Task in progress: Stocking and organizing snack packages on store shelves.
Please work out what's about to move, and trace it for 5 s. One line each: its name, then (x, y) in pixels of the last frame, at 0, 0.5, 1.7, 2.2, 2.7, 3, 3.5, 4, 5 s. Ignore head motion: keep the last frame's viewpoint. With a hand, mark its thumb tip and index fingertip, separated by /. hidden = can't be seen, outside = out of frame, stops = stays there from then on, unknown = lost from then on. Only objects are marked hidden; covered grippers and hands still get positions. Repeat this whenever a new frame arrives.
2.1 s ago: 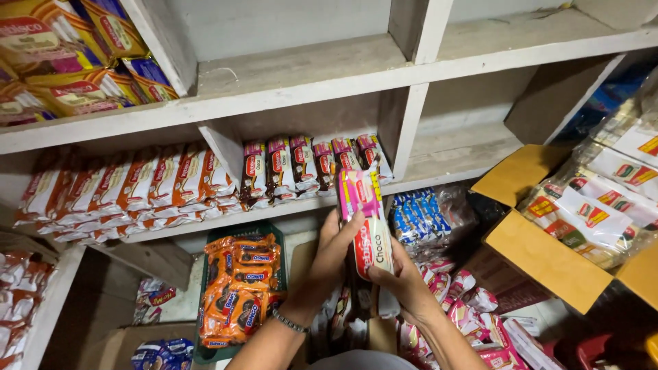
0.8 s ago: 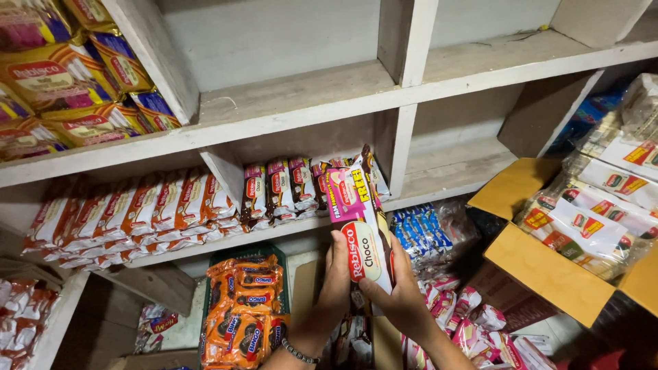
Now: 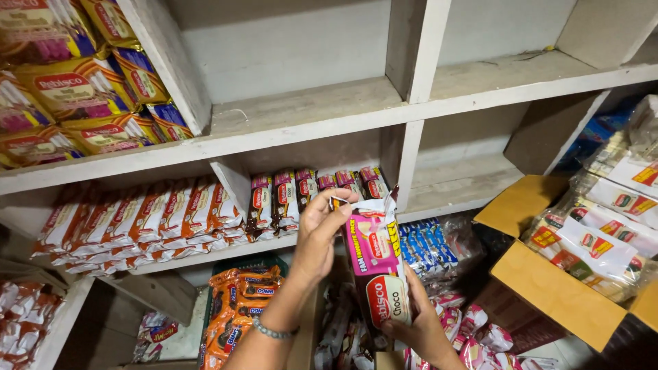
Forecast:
Rebisco Choco snack pack: (378, 275) (382, 278) (380, 256) (368, 248) (370, 225) (374, 181) (375, 170) (392, 176) (378, 188)
left hand: (339, 204)/(346, 189) (360, 220)/(361, 218) (330, 241)/(335, 222) (364, 292)/(345, 260) (373, 268)/(359, 231) (372, 240)/(352, 197) (361, 234)/(347, 190) (380, 241)/(349, 197) (374, 242)/(369, 213)
right hand: (381, 324)/(403, 264) (386, 332)/(405, 266) (381, 302)/(391, 264) (390, 269)/(386, 250) (384, 254)/(391, 227) (387, 225)/(396, 187) (405, 207)/(402, 180) (381, 220)/(393, 185) (383, 216)/(387, 187)

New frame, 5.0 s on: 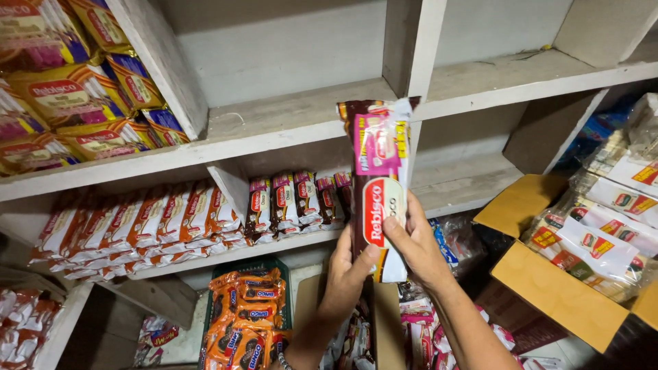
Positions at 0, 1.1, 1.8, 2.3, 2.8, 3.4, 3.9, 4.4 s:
Rebisco Choco snack pack: (379, 190) (387, 194) (379, 192) (384, 213) (388, 215) (378, 228) (353, 241) (349, 192)
left hand: (377, 246)/(372, 216) (388, 277)/(361, 223) (371, 267)/(355, 230) (382, 274)/(379, 249) (392, 281)/(377, 244) (379, 277)/(380, 262) (354, 269)/(352, 260) (347, 216)/(348, 218)
right hand: (385, 219)/(389, 189) (392, 214)/(397, 185) (373, 239)/(386, 193) (383, 255)/(396, 210) (390, 259)/(396, 215) (379, 256)/(386, 229) (363, 255)/(369, 243) (355, 201)/(361, 197)

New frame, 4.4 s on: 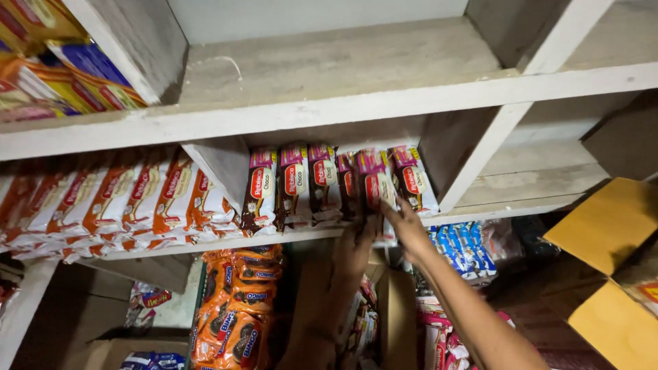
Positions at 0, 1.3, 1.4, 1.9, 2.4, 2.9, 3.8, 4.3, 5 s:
Rebisco Choco snack pack: (376, 190) (351, 165) (352, 165) (353, 184) stops
left hand: (371, 226)/(370, 225) (369, 219)/(361, 197) (367, 217)/(361, 196) (387, 267)/(379, 248) (373, 257)/(365, 235) (354, 217)/(356, 198) (352, 296)/(350, 276) outside outside
right hand: (385, 207)/(391, 197) (359, 183)/(356, 177) (360, 186)/(358, 177) (368, 192)/(375, 178) (376, 210)/(383, 188) (377, 211)/(374, 193) (385, 256)/(394, 232) (382, 368)/(375, 359) outside

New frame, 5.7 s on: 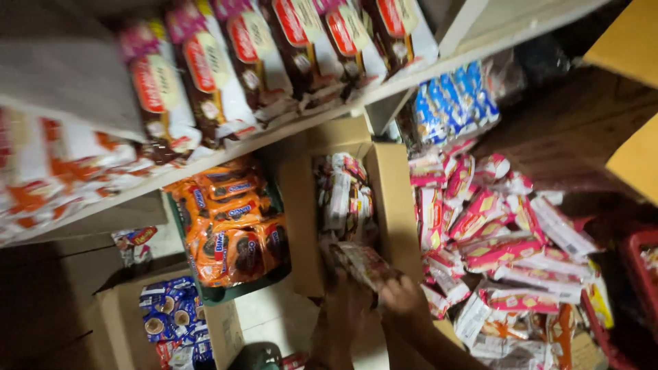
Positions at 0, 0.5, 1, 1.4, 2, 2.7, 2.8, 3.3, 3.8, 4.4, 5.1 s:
Rebisco Choco snack pack: (364, 267) (368, 278) (416, 303) (444, 291) (505, 351) outside outside outside outside outside outside
left hand: (365, 304)/(361, 291) (336, 272)/(376, 253) (390, 320)/(385, 231) (391, 243)/(381, 201) (486, 293)/(477, 226) outside/(417, 306) (364, 350)/(382, 276) (245, 293)/(288, 241) (182, 222)/(228, 225) (244, 355)/(286, 279) outside/(287, 329)
right hand: (386, 302)/(379, 282) (399, 356)/(401, 338) (464, 312)/(429, 240) (488, 324)/(488, 231) outside/(556, 252) outside/(461, 323) outside/(443, 314) outside/(413, 308) outside/(378, 292) (370, 368)/(372, 283) (427, 333)/(410, 331)

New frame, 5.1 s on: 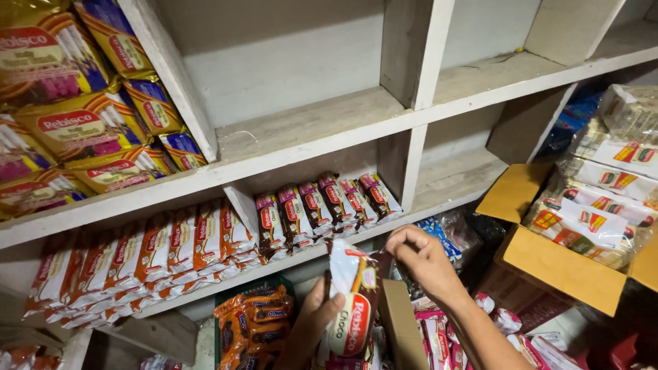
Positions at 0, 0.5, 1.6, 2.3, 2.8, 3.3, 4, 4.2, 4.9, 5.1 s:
Rebisco Choco snack pack: (351, 317) (356, 316) (357, 292) (362, 293) (370, 297) (372, 296) (368, 288) (362, 273) (390, 247) (423, 258)
left hand: (341, 295)/(348, 274) (349, 294)/(356, 276) (336, 253)/(350, 256) (338, 260)/(352, 258) (353, 255)/(358, 249) (351, 249)/(359, 250) (341, 241)/(351, 241) (330, 234)/(346, 235) (346, 260)/(345, 242) (354, 294)/(364, 282)
right hand: (393, 249)/(389, 251) (382, 244)/(380, 237) (375, 277)/(366, 258) (367, 285)/(371, 259) (374, 291)/(376, 261) (380, 285)/(378, 263) (396, 279)/(380, 264) (402, 280)/(379, 279) (440, 262)/(417, 241) (477, 235)/(440, 219)

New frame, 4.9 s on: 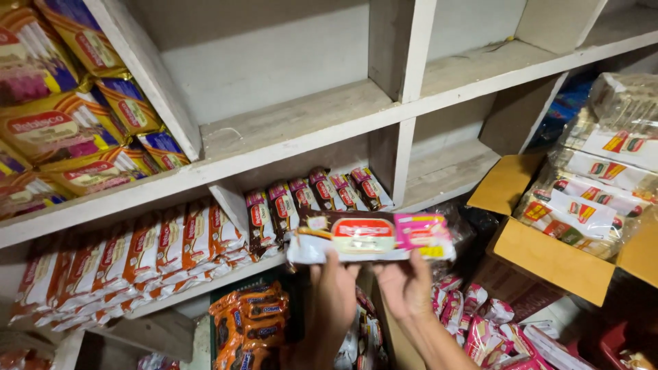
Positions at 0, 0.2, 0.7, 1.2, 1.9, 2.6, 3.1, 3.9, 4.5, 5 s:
Rebisco Choco snack pack: (370, 237) (402, 247) (381, 277) (378, 282) (371, 288) (369, 290) (369, 288) (373, 307) (357, 299) (351, 309)
left hand: (327, 253)/(327, 235) (337, 286)/(348, 273) (374, 287)/(372, 250) (381, 301)/(374, 263) (384, 305)/(365, 260) (381, 314)/(355, 268) (379, 313)/(345, 266) (382, 319)/(370, 273) (341, 278)/(348, 262) (319, 248)/(338, 246)
right hand: (418, 250)/(397, 230) (453, 222)/(418, 207) (398, 235)/(384, 224) (376, 248)/(380, 214) (399, 268)/(385, 224) (387, 247)/(388, 247) (373, 237)/(374, 242) (369, 225)/(373, 225) (355, 299)/(370, 250) (353, 305)/(356, 264)

